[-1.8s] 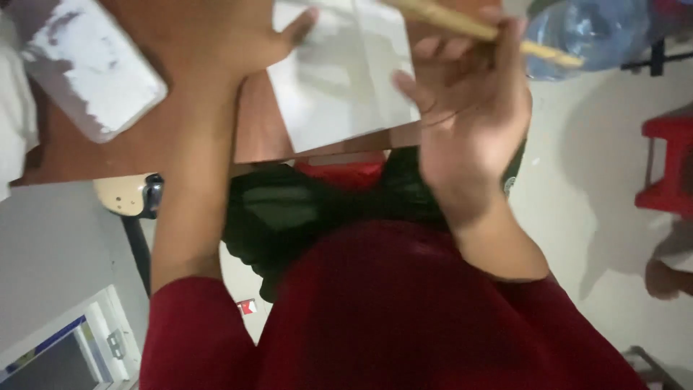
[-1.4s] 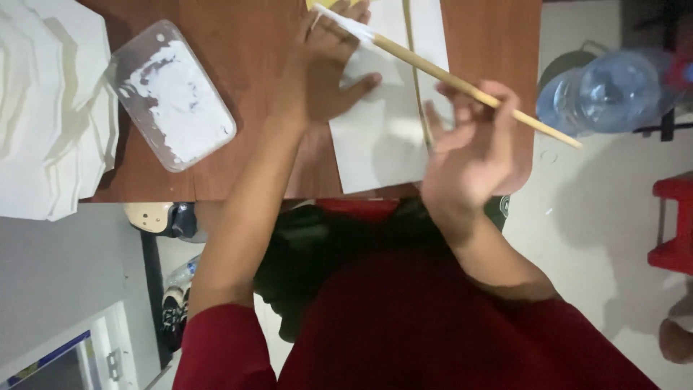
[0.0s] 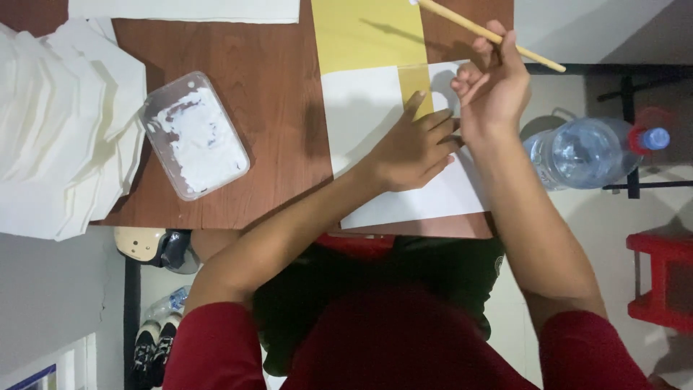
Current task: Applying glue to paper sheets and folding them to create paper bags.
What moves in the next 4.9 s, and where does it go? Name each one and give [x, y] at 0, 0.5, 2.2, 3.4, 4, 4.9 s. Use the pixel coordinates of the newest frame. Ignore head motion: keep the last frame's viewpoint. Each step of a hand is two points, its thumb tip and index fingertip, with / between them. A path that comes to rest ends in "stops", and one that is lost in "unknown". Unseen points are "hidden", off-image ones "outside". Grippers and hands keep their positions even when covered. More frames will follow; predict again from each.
wooden glue stick: [482, 31] [500, 66] [422, 39] [454, 55] [450, 36] [453, 46]
folded white paper sheet: [401, 146] [401, 141] [375, 143] stops
left hand: [445, 141]/[448, 125] [442, 147]/[450, 136] [394, 154]/[363, 70] [390, 160]/[360, 72] [394, 153]/[362, 70] [393, 154]/[361, 68]
right hand: [518, 38]/[497, 26] [541, 66]/[515, 62] [448, 6]/[447, 2] [447, 48]/[439, 58] [468, 15]/[453, 22] [466, 49]/[452, 44]

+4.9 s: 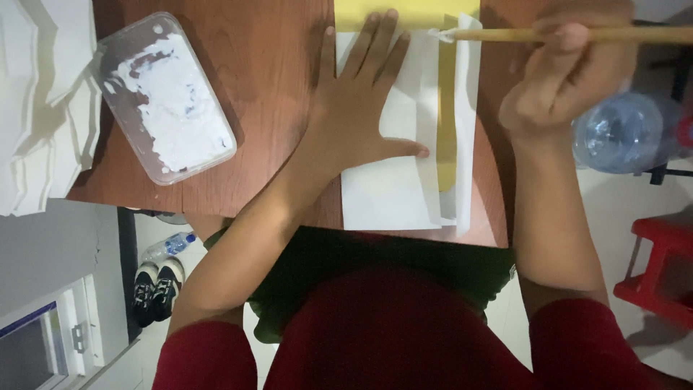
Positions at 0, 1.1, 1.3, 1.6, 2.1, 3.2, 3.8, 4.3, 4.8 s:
wooden glue stick: [552, 36] [557, 42] [540, 59] [529, 44] [550, 35] [528, 34] [555, 51] [528, 42] [555, 80]
right hand: [576, 47]/[547, 28] [561, 42]/[529, 42] [598, 29]/[562, 24] outside [589, 34]/[559, 17] outside/[542, 7] [554, 50]/[526, 61] [584, 5]/[540, 5] [530, 85]/[511, 78]

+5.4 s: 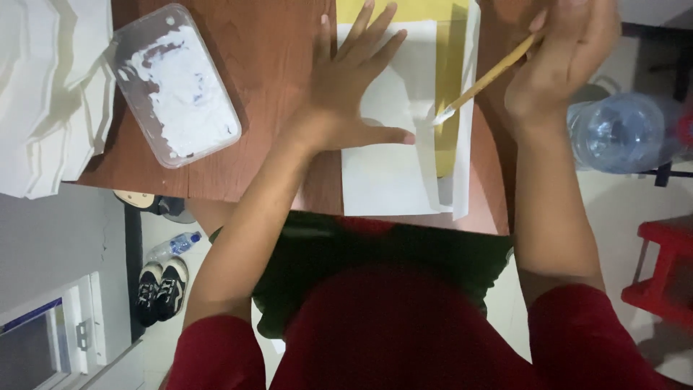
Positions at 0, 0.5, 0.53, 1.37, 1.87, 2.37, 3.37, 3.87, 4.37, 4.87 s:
wooden glue stick: [525, 46] [521, 54] [527, 60] [430, 163] [299, 184] [345, 79] [621, 165] [623, 153] [597, 115] [592, 108]
folded white paper sheet: [405, 118] [409, 118] [410, 118] [444, 113] [465, 96] [463, 83] [435, 116] [443, 114] [448, 109] [458, 112]
left hand: [411, 143]/[405, 31] [401, 154]/[404, 41] [402, 154]/[405, 42] [440, 139]/[437, 50] [452, 68]/[460, 12] [447, 66]/[462, 20] [435, 129]/[449, 80] [505, 194]/[533, 146] [514, 218]/[542, 159] [508, 220]/[534, 192]
right hand: [580, 4]/[540, 8] [535, 41]/[519, 35] [538, 52]/[520, 43] [519, 199]/[497, 167] [280, 175]/[293, 164] [381, 83]/[378, 78] [669, 221]/[667, 193] [683, 200]/[683, 183] [636, 136]/[628, 127] [632, 117]/[622, 120]

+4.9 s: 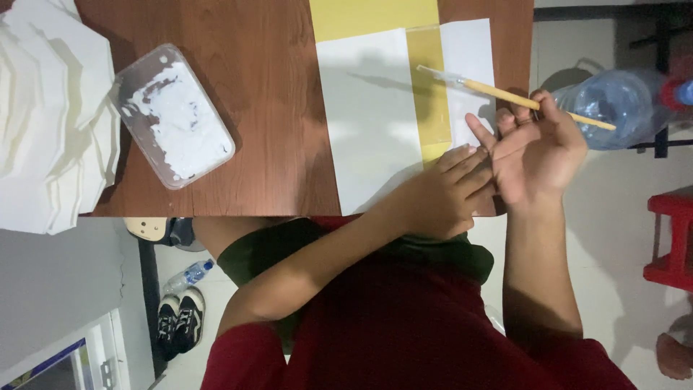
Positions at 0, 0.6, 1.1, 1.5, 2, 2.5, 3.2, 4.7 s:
wooden glue stick: [514, 99] [538, 128] [525, 151] [547, 167] [488, 75] [501, 109] [491, 145] [482, 105]
folded white paper sheet: [409, 119] [408, 115] [409, 105] [412, 111] [387, 115] [381, 116] [382, 118] [392, 116]
left hand: [472, 211]/[489, 182] [389, 146]/[375, 98] [404, 152]/[366, 74] [402, 149]/[363, 71] [400, 139]/[364, 75] [396, 145]/[358, 76] [393, 147]/[359, 81] [393, 128]/[369, 83]
right hand: [550, 101]/[540, 105] [541, 126]/[535, 125] [509, 144]/[500, 134] [526, 148]/[513, 148] [488, 60]/[482, 75] [468, 94]/[467, 104] [461, 124]/[461, 128] [476, 96]/[469, 98]

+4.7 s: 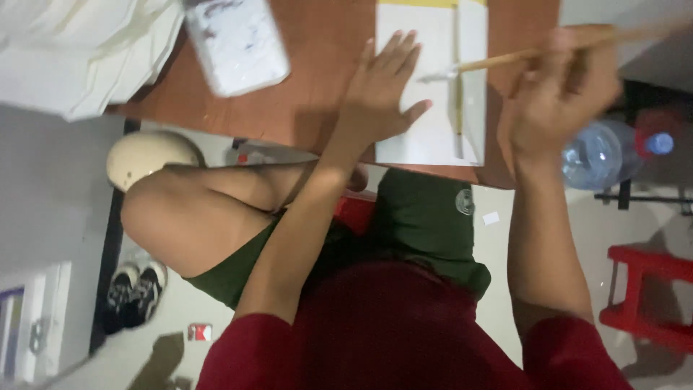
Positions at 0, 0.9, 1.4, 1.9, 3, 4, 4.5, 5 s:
wooden glue stick: [547, 51] [350, 20] [351, 24] [444, 90] [550, 172] [545, 168] [546, 161] [545, 160]
folded white paper sheet: [430, 85] [450, 72] [441, 81] [439, 94] [457, 86] [437, 88] [437, 93] [436, 98]
left hand: [427, 98]/[417, 46] [371, 112]/[352, 79] [385, 99]/[374, 68] [401, 102]/[403, 82] [435, 116]/[419, 75] [429, 117]/[419, 75] stops
right hand: [548, 36]/[532, 47] [321, 5]/[323, 22] [355, 0]/[355, 26] [492, 69]/[471, 77] [575, 172]/[572, 168] [571, 175]/[559, 164] [577, 165]/[570, 156] [566, 157]/[563, 151]

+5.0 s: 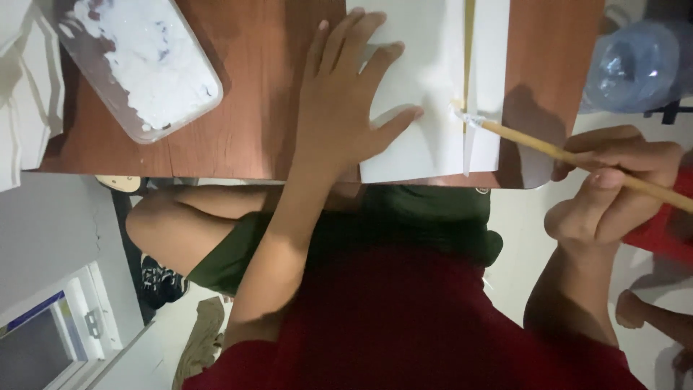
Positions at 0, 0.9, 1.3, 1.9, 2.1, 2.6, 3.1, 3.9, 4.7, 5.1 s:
wooden glue stick: [579, 161] [569, 216] [592, 201] [565, 244] [569, 259] [556, 247] [591, 194] [595, 170] [599, 151] [605, 156]
folded white paper sheet: [428, 70] [428, 65] [430, 60] [436, 56] [439, 53] [444, 61] [440, 56] [436, 50] [434, 54] [434, 56]
left hand: [420, 100]/[401, 44] [423, 100]/[404, 42] [426, 101]/[405, 43] [416, 84]/[417, 48] [421, 73]/[446, 44] [444, 40]/[549, 10] [468, 32]/outside [465, 27]/outside [465, 36]/outside [466, 35]/outside
right hand: [611, 164]/[608, 144] [556, 199]/[551, 185] [608, 223]/[610, 192] [569, 250]/[573, 227] [563, 258]/[572, 239] [555, 256]/[556, 238] [572, 177]/[550, 164] [604, 162]/[591, 149] [623, 144]/[608, 133] [640, 154]/[619, 134]

